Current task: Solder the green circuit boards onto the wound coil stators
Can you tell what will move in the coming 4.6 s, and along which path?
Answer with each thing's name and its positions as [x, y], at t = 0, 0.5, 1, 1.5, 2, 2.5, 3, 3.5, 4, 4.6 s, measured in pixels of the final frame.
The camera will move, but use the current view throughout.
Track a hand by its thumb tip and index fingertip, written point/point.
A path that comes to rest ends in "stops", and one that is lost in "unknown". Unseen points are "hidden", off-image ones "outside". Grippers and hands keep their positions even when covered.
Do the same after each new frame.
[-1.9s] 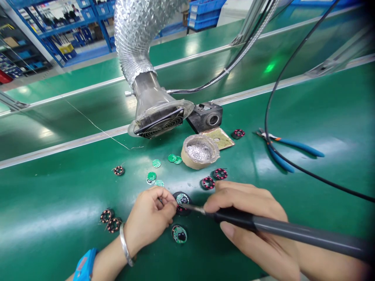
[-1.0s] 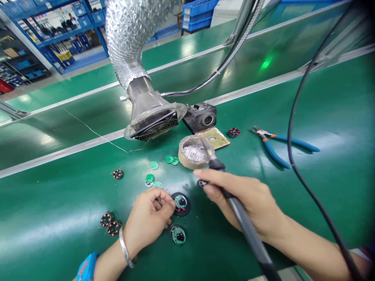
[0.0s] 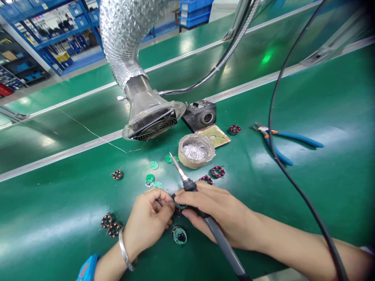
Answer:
soldering iron: [210, 221] [207, 219] [214, 209] [209, 211] [213, 212] [210, 211] [212, 218] [207, 219] [209, 216] [210, 213]
stator with green circuit board: [180, 205] [181, 206] [184, 203] [180, 205] [182, 206] [179, 206] [168, 236] stops
wound copper coil stator: [115, 229] [115, 229] [115, 229] [115, 229] [115, 229] [115, 229] [115, 229] [115, 229] [163, 205] [182, 204]
left hand: [177, 202]/[172, 207] [173, 203]/[172, 207] [178, 207]/[181, 210] [175, 212]/[172, 197] [176, 212]/[178, 203] [181, 211]/[181, 209] [157, 252]/[164, 238] [142, 235]/[126, 216] [171, 215]/[166, 200] [179, 214]/[181, 199]
right hand: [191, 210]/[177, 203] [191, 208]/[176, 201] [192, 206]/[187, 198] [188, 209]/[180, 200] [190, 209]/[185, 200] [192, 211]/[180, 201] [193, 211]/[180, 205] [191, 210]/[179, 205] unknown

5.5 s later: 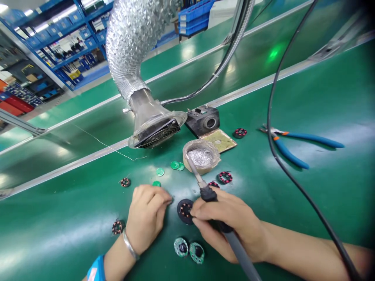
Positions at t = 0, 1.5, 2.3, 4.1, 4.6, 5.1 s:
soldering iron: [229, 233] [215, 216] [220, 222] [240, 247] [250, 242] [279, 203]
left hand: [167, 201]/[172, 200] [179, 211]/[180, 208] [178, 210]/[181, 213] [176, 212]/[181, 213] stops
right hand: [202, 218]/[197, 219] [200, 212]/[182, 203] [199, 210]/[186, 207] [218, 264]/[203, 238] [231, 233]/[211, 225] [243, 188]/[232, 174]

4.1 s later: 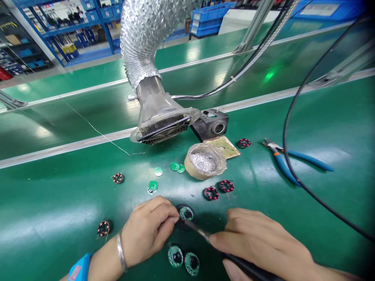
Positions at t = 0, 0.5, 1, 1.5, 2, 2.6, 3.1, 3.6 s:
soldering iron: [252, 269] [270, 268] [295, 223] [321, 268] [348, 255] [280, 217] [218, 222] [220, 237]
left hand: [173, 217]/[179, 219] [173, 218]/[178, 220] [172, 217]/[179, 221] [173, 217]/[179, 220] [172, 216]/[179, 220] [173, 217]/[179, 220] [178, 223]/[183, 223] [178, 214]/[177, 221]
right hand: outside/[208, 253] [243, 251]/[223, 242] [252, 201]/[245, 185] [277, 226]/[256, 222] [285, 226]/[279, 215] [238, 200]/[228, 187] [193, 209]/[184, 209] [198, 219]/[185, 222]

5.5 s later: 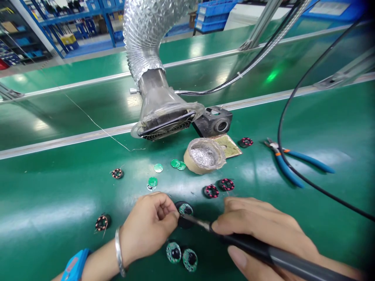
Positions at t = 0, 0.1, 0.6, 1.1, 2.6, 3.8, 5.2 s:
soldering iron: [271, 254] [270, 254] [288, 248] [248, 227] [268, 242] [283, 248] [214, 227]
left hand: [176, 215]/[176, 220] [176, 215]/[176, 220] [177, 216]/[176, 220] [186, 221]/[179, 207] [170, 216]/[174, 221] [171, 217]/[174, 220] [177, 218]/[186, 216]
right hand: [231, 232]/[216, 233] [231, 233]/[217, 234] [238, 230]/[224, 221] [212, 206]/[204, 202] [228, 225]/[207, 207] [237, 231]/[222, 221] [193, 216]/[181, 207]

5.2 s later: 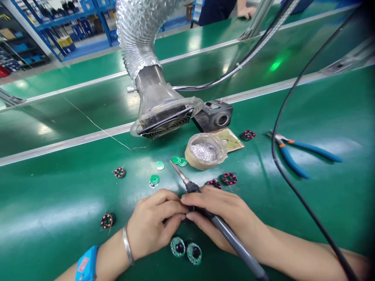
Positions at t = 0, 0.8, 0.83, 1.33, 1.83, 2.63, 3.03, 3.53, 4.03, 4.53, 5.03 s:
soldering iron: [216, 221] [224, 217] [227, 216] [330, 207] [330, 181] [225, 234] [224, 231] [221, 226] [224, 225] [231, 237] [225, 234]
stator with green circuit board: [178, 247] [178, 247] [178, 247] [123, 205] [106, 184] [61, 127] stops
wound copper coil stator: [120, 173] [120, 173] [120, 173] [120, 173] [120, 173] [154, 194] [157, 198] [168, 205] [195, 213] [193, 215] [193, 212]
left hand: [180, 214]/[188, 212] [167, 258]/[177, 234] [170, 266]/[181, 232] [131, 197]/[127, 193] [99, 115]/[89, 115] [148, 209]/[143, 179] [151, 201]/[162, 191] [173, 211]/[172, 197] [186, 218]/[188, 212] [177, 223]/[192, 216] [162, 207]/[173, 208]
right hand: [195, 212]/[183, 203] [211, 207]/[193, 201] [212, 205]/[194, 200] [260, 180]/[256, 169] [266, 162]/[266, 144] [203, 216]/[193, 223] [215, 218]/[199, 220] [216, 216]/[199, 215] [218, 216]/[201, 212] [211, 222]/[201, 227] [204, 218]/[195, 221]

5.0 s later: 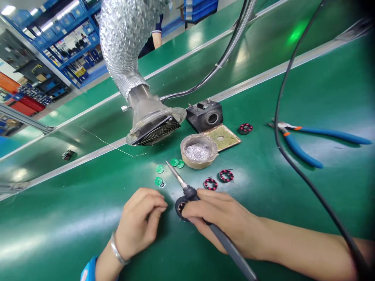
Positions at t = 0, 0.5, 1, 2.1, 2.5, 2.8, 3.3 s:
soldering iron: [214, 228] [216, 211] [217, 214] [214, 215] [209, 219] [213, 230] [217, 231]
round green circuit board: [159, 181] [159, 181] [158, 186] [185, 209] [185, 211] [182, 206] [183, 207]
left hand: [161, 206]/[169, 207] [154, 201]/[161, 205] [157, 187]/[160, 182] [175, 214]/[179, 208] [179, 215]/[179, 217] [178, 213]/[178, 216] [172, 213]/[178, 217]
right hand: [197, 214]/[186, 217] [201, 203]/[191, 202] [198, 202]/[188, 201] [194, 212]/[182, 205] [191, 210]/[179, 208] [194, 215]/[180, 218] [201, 216]/[180, 213]

